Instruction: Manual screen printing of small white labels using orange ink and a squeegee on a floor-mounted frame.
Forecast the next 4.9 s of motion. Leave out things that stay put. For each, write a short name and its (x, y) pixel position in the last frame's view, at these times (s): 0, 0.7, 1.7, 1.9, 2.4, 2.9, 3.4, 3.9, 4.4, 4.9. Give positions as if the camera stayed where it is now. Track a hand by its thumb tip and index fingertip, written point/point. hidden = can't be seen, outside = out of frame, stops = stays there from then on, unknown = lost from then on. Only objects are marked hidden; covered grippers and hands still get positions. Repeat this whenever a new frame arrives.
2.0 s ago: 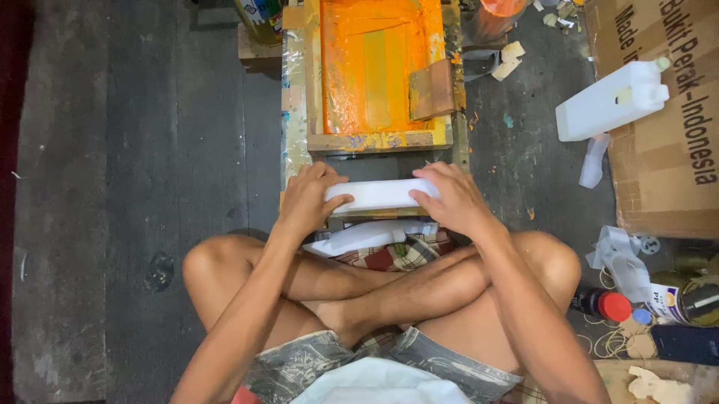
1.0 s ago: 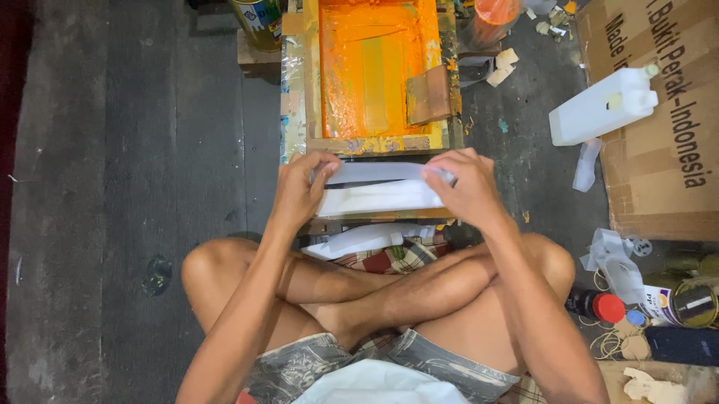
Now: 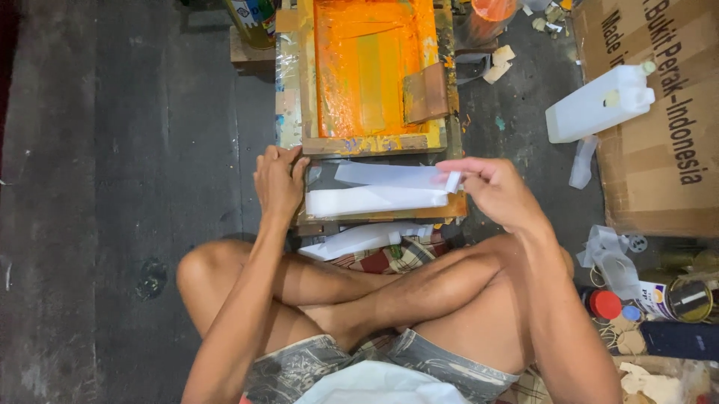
translucent white label strip: (393, 175) (399, 196) (380, 200) (390, 189) (385, 181) (407, 177) (416, 173) (409, 172) (379, 128) (375, 106)
wooden screen printing frame with orange ink: (371, 65) (371, 65) (371, 65) (371, 65) (371, 65) (371, 65) (371, 65) (371, 65) (372, 28) outside
left hand: (306, 161)/(301, 151) (392, 206)/(395, 211) (386, 207)/(381, 205) (335, 197)/(333, 196) (325, 181)/(326, 176) (315, 162)/(303, 144) (363, 193)/(357, 169) (319, 161)/(305, 149) (291, 103)/(287, 77) (288, 63)/(280, 44)
right hand: (468, 182)/(441, 163) (444, 190)/(436, 181) (407, 196)/(400, 189) (456, 178)/(468, 143) (453, 177)/(454, 167) (453, 190)/(437, 192) (479, 175)/(464, 173) (449, 185)/(432, 185) (392, 163)/(380, 159) (383, 168)/(378, 155)

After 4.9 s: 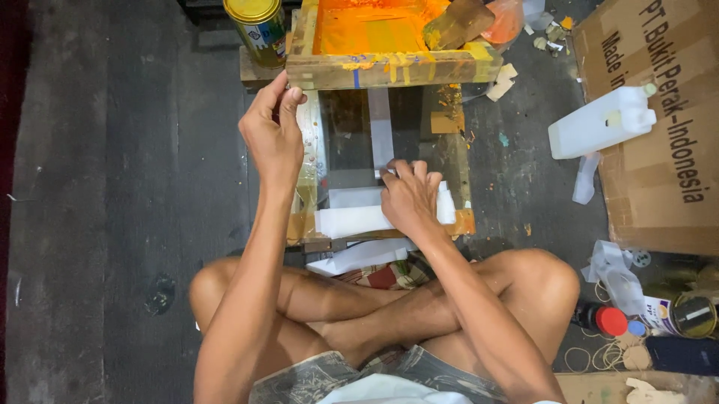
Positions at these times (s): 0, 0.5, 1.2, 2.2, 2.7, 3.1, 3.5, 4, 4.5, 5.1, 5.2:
wooden screen printing frame with orange ink: (389, 20) (390, 26) (378, 84) stops
wooden squeegee: (458, 22) (458, 22) (458, 22) (458, 22) (458, 22) (458, 22) (458, 22) (458, 22) (438, 114) (377, 22) (373, 25)
left hand: (297, 91)/(289, 71) (300, 94)/(289, 74) (312, 181)/(308, 175) (365, 244)/(367, 212) (367, 257)/(351, 188) (357, 231)/(368, 197) (363, 227)/(358, 189) (359, 235)/(361, 204) (320, 139)/(308, 124) (317, 92)/(304, 79) (315, 87)/(304, 76)
right hand: (389, 188)/(384, 174) (388, 182)/(380, 166) (402, 214)/(390, 204) (404, 195)/(402, 198) (408, 223)/(407, 215) (418, 229)/(409, 199) (406, 233)/(409, 194) (421, 232)/(414, 202) (427, 136)/(452, 126) (390, 83)/(381, 69) (386, 77)/(377, 68)

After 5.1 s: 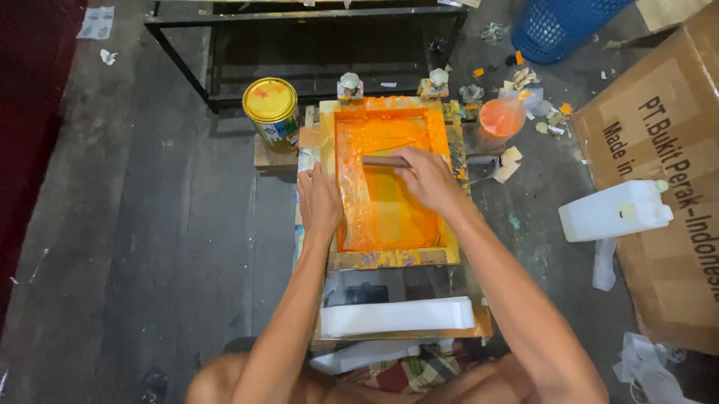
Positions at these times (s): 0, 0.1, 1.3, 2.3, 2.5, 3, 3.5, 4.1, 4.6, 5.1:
wooden squeegee: (391, 163) (387, 159) (392, 169) (395, 234) (395, 236) (383, 156) (393, 206) (386, 232) (398, 245) (383, 177)
left hand: (332, 177)/(320, 164) (330, 173)/(320, 161) (342, 188)/(321, 174) (354, 220)/(364, 212) (367, 251)/(376, 233) (362, 165)/(364, 155) (366, 211)/(373, 202) (366, 236)/(368, 225) (377, 250)/(384, 240) (361, 186)/(368, 175)
right hand: (401, 173)/(392, 161) (397, 166)/(388, 158) (407, 175)/(394, 168) (405, 240)/(399, 239) (414, 240)/(403, 228) (398, 165)/(392, 156) (412, 212)/(403, 203) (410, 243)/(402, 232) (419, 249)/(413, 240) (406, 186)/(393, 172)

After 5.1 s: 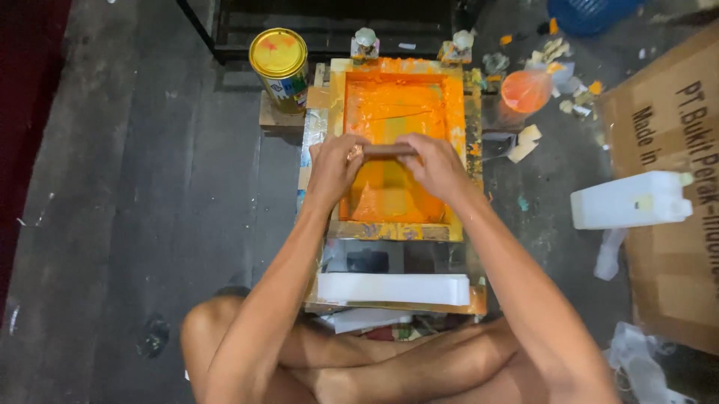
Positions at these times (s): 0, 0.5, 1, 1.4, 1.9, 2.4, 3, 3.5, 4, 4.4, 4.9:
wooden squeegee: (385, 149) (391, 144) (394, 209) (395, 177) (395, 145) (391, 214) (394, 142) (392, 154) (392, 210) (395, 184) (393, 153)
left hand: (363, 158)/(370, 147) (366, 149)/(374, 142) (366, 214)/(372, 207) (369, 181)/(374, 177) (367, 148)/(375, 144) (364, 217)/(372, 212) (367, 147)/(373, 143) (365, 159)/(371, 152) (362, 215)/(368, 211) (370, 192)/(368, 184) (365, 158)/(373, 155)
right hand: (409, 160)/(396, 145) (413, 153)/(400, 143) (415, 218)/(404, 207) (421, 188)/(406, 178) (413, 153)/(407, 146) (417, 222)/(404, 214) (413, 154)/(405, 142) (412, 164)/(404, 155) (414, 219)/(405, 209) (423, 195)/(406, 187) (416, 162)/(405, 155)

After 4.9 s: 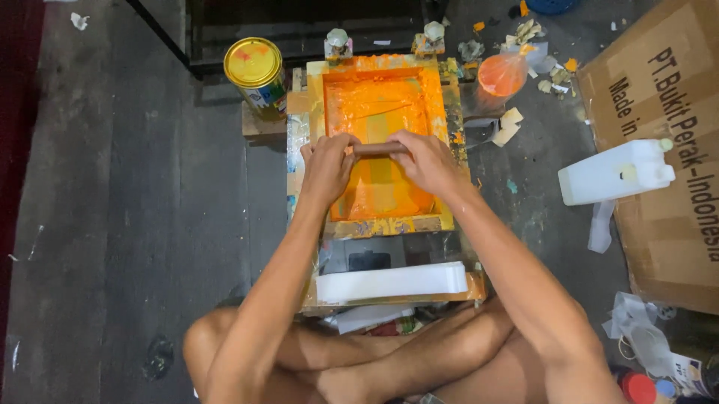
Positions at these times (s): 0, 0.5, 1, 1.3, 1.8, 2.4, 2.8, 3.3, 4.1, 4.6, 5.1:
wooden squeegee: (379, 148) (382, 206) (379, 136) (377, 128) (383, 199) (378, 162) (375, 142) (384, 209) (376, 134) (380, 187) (383, 208)
left hand: (351, 155)/(359, 151) (356, 214)/(360, 210) (353, 144)/(360, 138) (353, 135)/(359, 126) (357, 208)/(360, 203) (354, 167)/(358, 162) (351, 149)/(355, 147) (358, 216)/(364, 213) (351, 140)/(359, 137) (355, 197)/(358, 192) (359, 218)/(361, 209)
right hand: (402, 155)/(390, 149) (407, 210)/(392, 204) (403, 144)/(391, 134) (399, 133)/(390, 127) (406, 201)/(394, 195) (405, 162)/(387, 159) (397, 147)/(388, 140) (407, 211)/(394, 204) (397, 142)/(388, 136) (406, 189)/(390, 181) (404, 211)/(391, 205)

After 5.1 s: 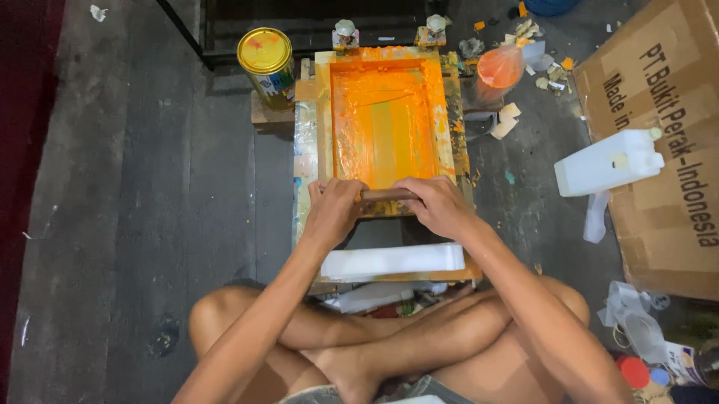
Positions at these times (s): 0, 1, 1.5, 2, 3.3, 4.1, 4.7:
wooden squeegee: (386, 194) (384, 187) (386, 181) (380, 119) (380, 119) (386, 186) (383, 132)
left hand: (363, 205)/(365, 195) (361, 201)/(362, 191) (366, 188)/(365, 185) (356, 126)/(362, 118) (356, 125)/(361, 118) (363, 196)/(364, 191) (358, 139)/(363, 133)
right hand: (406, 197)/(394, 191) (405, 185)/(392, 182) (410, 184)/(395, 179) (398, 124)/(390, 117) (400, 123)/(390, 119) (407, 186)/(393, 180) (402, 138)/(390, 129)

